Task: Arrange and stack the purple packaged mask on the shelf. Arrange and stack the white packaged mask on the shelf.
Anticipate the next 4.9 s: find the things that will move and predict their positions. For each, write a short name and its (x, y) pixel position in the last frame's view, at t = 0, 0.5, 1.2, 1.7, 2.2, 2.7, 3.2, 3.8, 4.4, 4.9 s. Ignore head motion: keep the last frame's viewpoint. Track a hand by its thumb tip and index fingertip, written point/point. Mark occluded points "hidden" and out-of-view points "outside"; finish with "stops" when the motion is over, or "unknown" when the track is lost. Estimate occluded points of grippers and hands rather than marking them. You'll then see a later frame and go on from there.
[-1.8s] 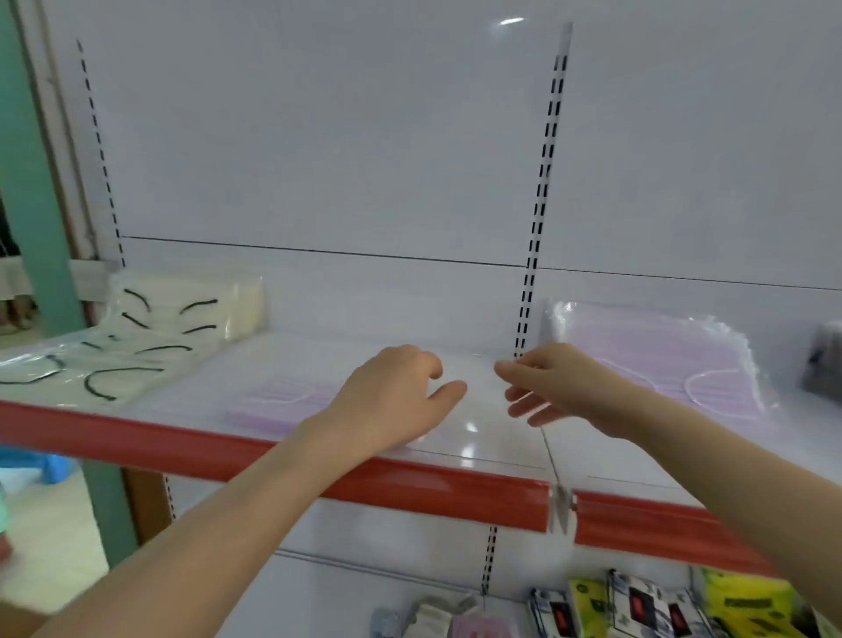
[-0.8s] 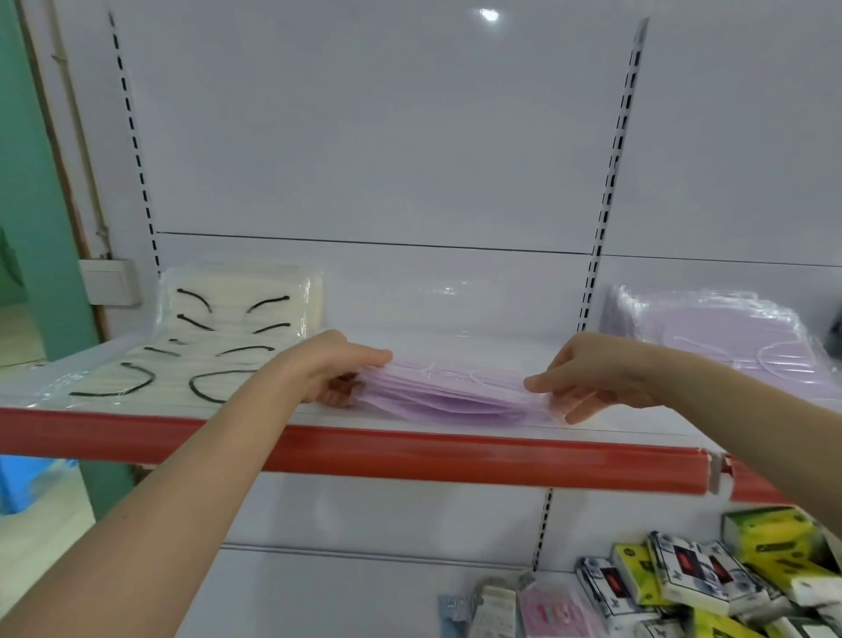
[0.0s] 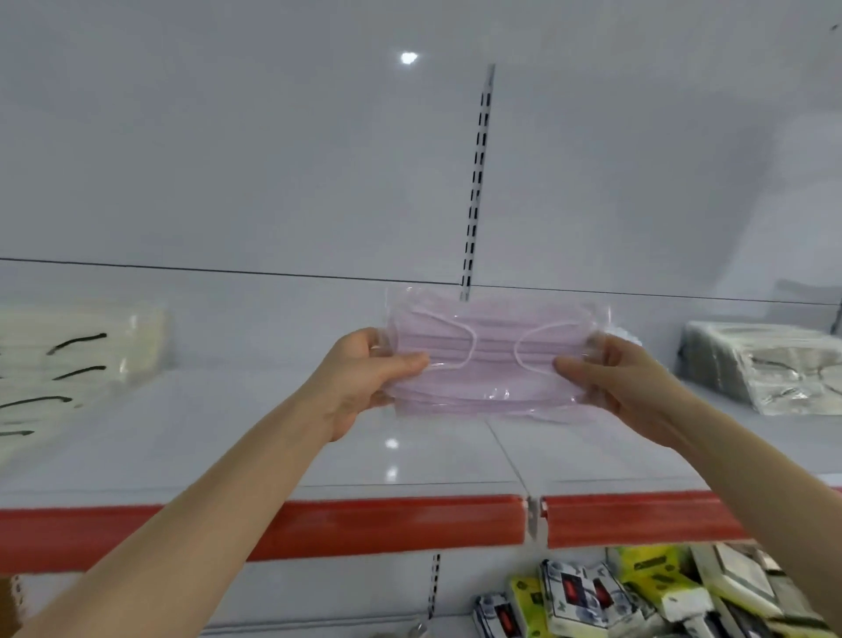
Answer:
small bunch of purple packaged masks: (493, 355) (646, 406) (614, 380) (608, 371) (601, 370) (608, 368) (641, 381) (641, 381) hidden hidden
left hand: (426, 361)/(414, 347) (547, 419)/(538, 410) (533, 398)/(510, 386) (543, 401)/(515, 378) (534, 387)/(519, 374) (535, 377)/(526, 379) (556, 363)/(525, 386) (389, 466)/(341, 483) outside outside
right hand: (553, 367)/(557, 354) (684, 410)/(676, 396) (648, 406)/(675, 395) (640, 397)/(650, 371) (636, 391)/(635, 374) (635, 379)/(645, 380) (667, 360)/(673, 336) (477, 402)/(468, 397) outside outside

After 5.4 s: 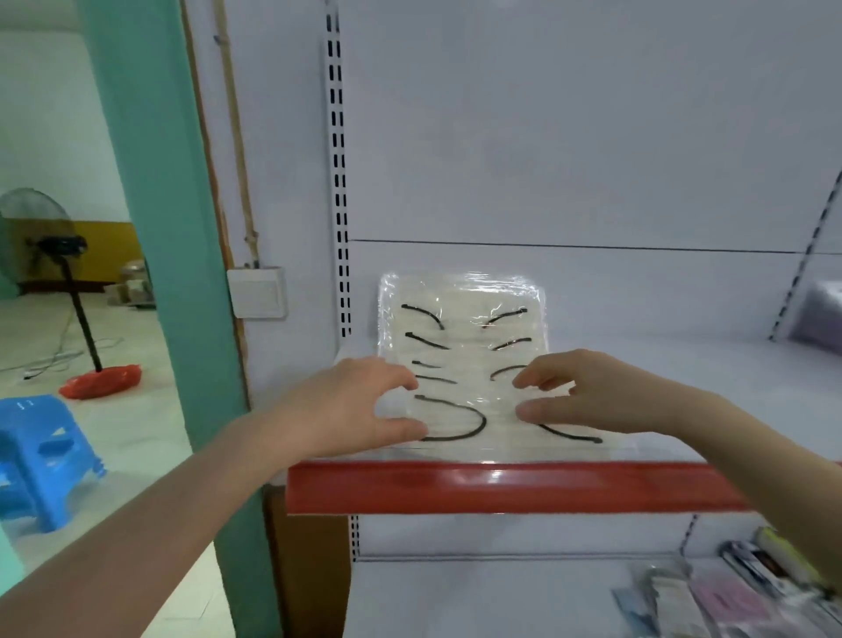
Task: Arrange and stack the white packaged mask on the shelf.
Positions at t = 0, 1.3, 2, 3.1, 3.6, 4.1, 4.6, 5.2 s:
small bunch of white packaged masks: (484, 408) (497, 396) (500, 358) (481, 328) (468, 339) (466, 344) hidden hidden
stack of white packaged masks: (463, 313) (463, 313) (463, 313) (463, 313) (463, 313) (463, 308) (463, 330) (461, 329)
left hand: (436, 425)/(430, 377) (442, 408)/(436, 369) (423, 317)/(374, 288) (407, 335)/(384, 321) (403, 352)/(386, 342) (430, 349)/(399, 307) stops
right hand: (510, 408)/(505, 385) (535, 361)/(556, 345) (557, 353)/(551, 328) (548, 334)/(551, 324) (525, 360)/(534, 345) (502, 351)/(522, 312) (503, 347)/(494, 309) (504, 344)/(489, 310)

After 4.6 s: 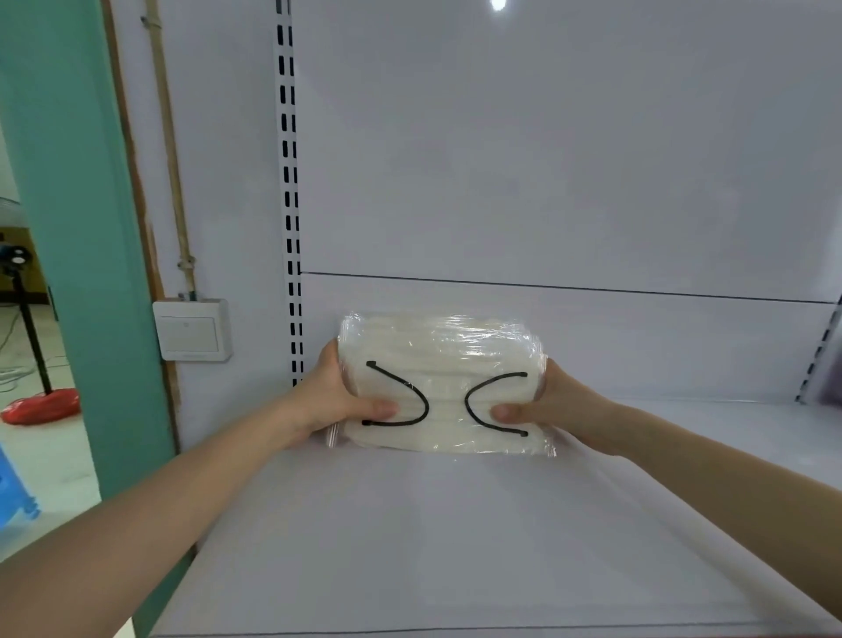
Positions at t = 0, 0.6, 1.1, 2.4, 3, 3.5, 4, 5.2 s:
stack of white packaged masks: (443, 384) (452, 383) (478, 385) (657, 388) (643, 388) (647, 393) (641, 390) (647, 394)
left hand: (398, 417)/(368, 346) (401, 414)/(371, 352) (427, 416)/(401, 350) (541, 407)/(509, 358) (528, 395)/(491, 355) (560, 399)/(507, 355) (568, 410)/(500, 341) (542, 400)/(504, 323)
right hand: (492, 421)/(482, 365) (494, 415)/(475, 366) (521, 415)/(500, 367) (671, 414)/(638, 373) (680, 380)/(660, 345) (704, 344)/(660, 339) (677, 313)/(660, 342) (657, 357)/(644, 332)

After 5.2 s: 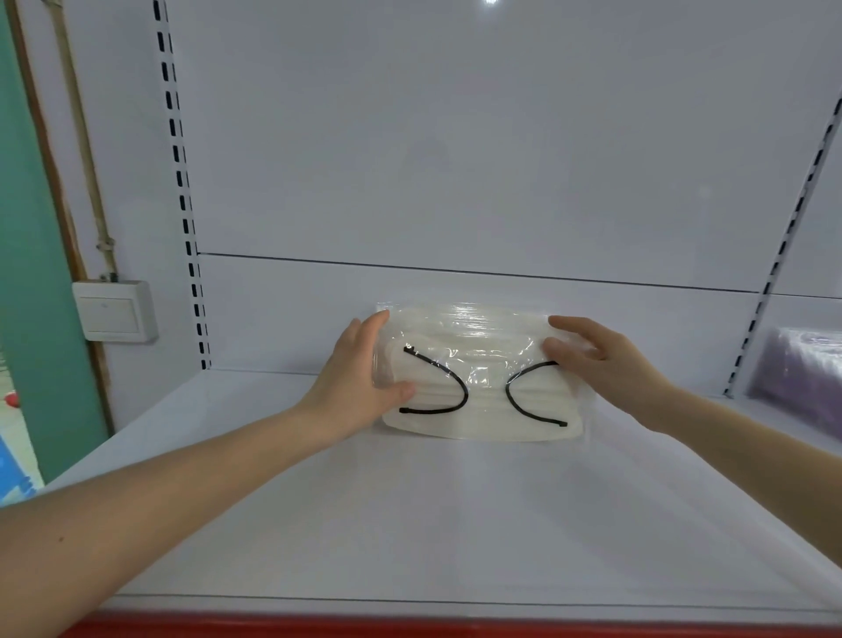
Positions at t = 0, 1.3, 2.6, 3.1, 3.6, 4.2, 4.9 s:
left hand: (418, 382)/(390, 305) (424, 386)/(357, 295) (433, 387)/(365, 305) (408, 402)/(429, 351) (406, 439)/(430, 416) (414, 432)/(430, 416) (397, 423)/(408, 411)
right hand: (540, 341)/(538, 317) (533, 352)/(565, 281) (520, 424)/(512, 310) (470, 413)/(464, 302) (461, 393)/(457, 299) (538, 413)/(536, 308) (535, 413)/(545, 303)

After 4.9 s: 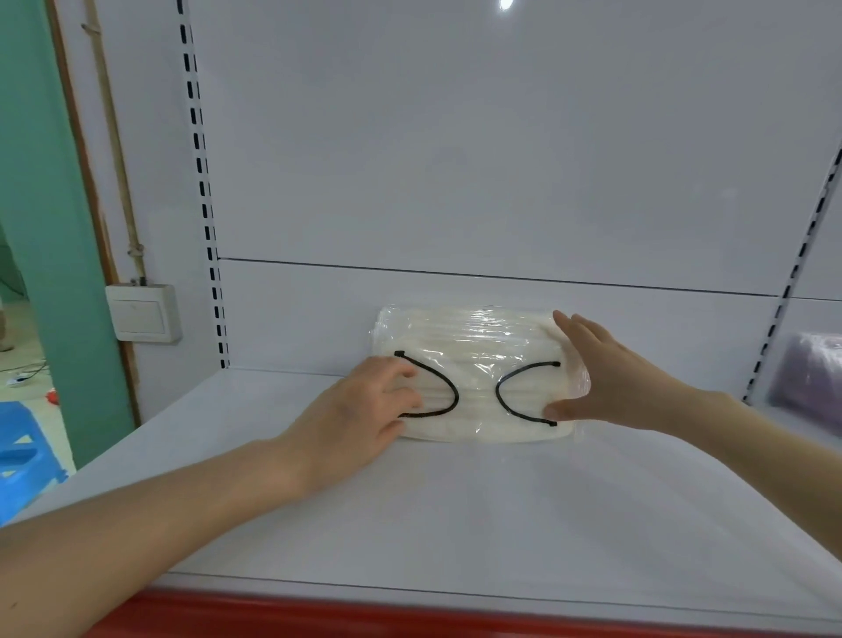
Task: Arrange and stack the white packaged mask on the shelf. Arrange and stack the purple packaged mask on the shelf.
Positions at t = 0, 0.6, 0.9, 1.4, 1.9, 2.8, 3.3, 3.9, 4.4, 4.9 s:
stack of purple packaged masks: (809, 379) (809, 379) (809, 379) (809, 379) (809, 379) outside outside outside outside outside
stack of white packaged masks: (476, 375) (474, 373) (462, 365) stops
left hand: (401, 422)/(412, 410) (378, 418)/(388, 408) (378, 409)/(378, 390) (589, 446)/(573, 405) outside outside outside outside/(829, 350) outside outside/(811, 335)
right hand: (538, 415)/(550, 306) (551, 421)/(569, 312) (556, 417)/(583, 309) (638, 434)/(642, 387) outside outside outside outside outside outside

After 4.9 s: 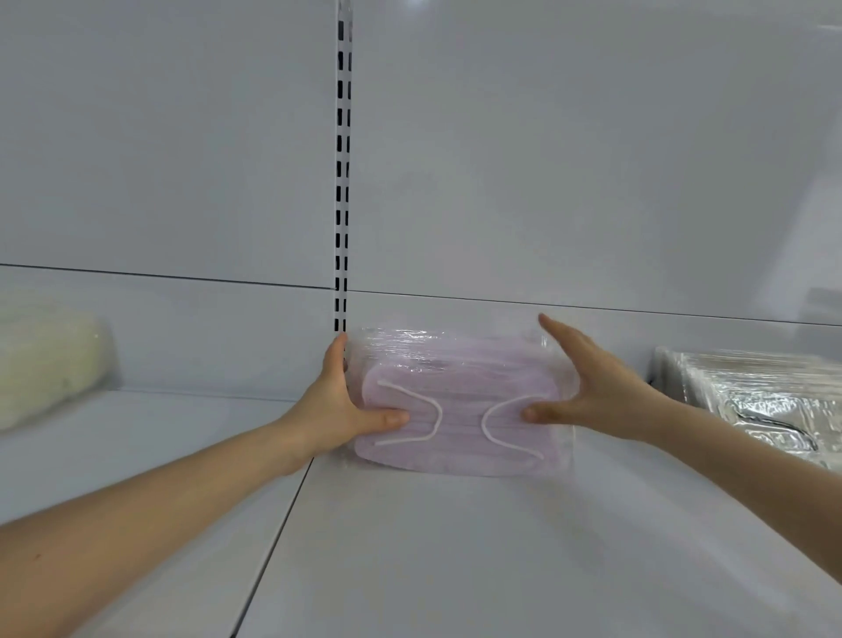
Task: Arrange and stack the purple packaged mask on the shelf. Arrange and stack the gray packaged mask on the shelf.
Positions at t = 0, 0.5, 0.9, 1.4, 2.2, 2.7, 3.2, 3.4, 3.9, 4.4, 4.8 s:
stack of purple packaged masks: (460, 405) (457, 407) (458, 408) (457, 407) (458, 403) (458, 412) (455, 415) (457, 413) (462, 417) (478, 440) (478, 440)
left hand: (416, 424)/(352, 329) (412, 418)/(354, 334) (411, 411)/(354, 335) (407, 421)/(379, 375) (402, 434)/(375, 394) (395, 404)/(373, 402) (404, 434)/(366, 401) (385, 450)/(380, 416) (389, 432)/(369, 401) (482, 488)/(413, 463) (623, 573)/(579, 499)
right hand: (515, 422)/(530, 316) (411, 423)/(419, 345) (503, 381)/(538, 298) (520, 434)/(528, 421) (518, 441)/(522, 411) (515, 406)/(528, 426) (519, 430)/(541, 411) (515, 422)/(537, 407) (523, 415)/(551, 393) (558, 409)/(571, 397) (628, 473)/(626, 453)

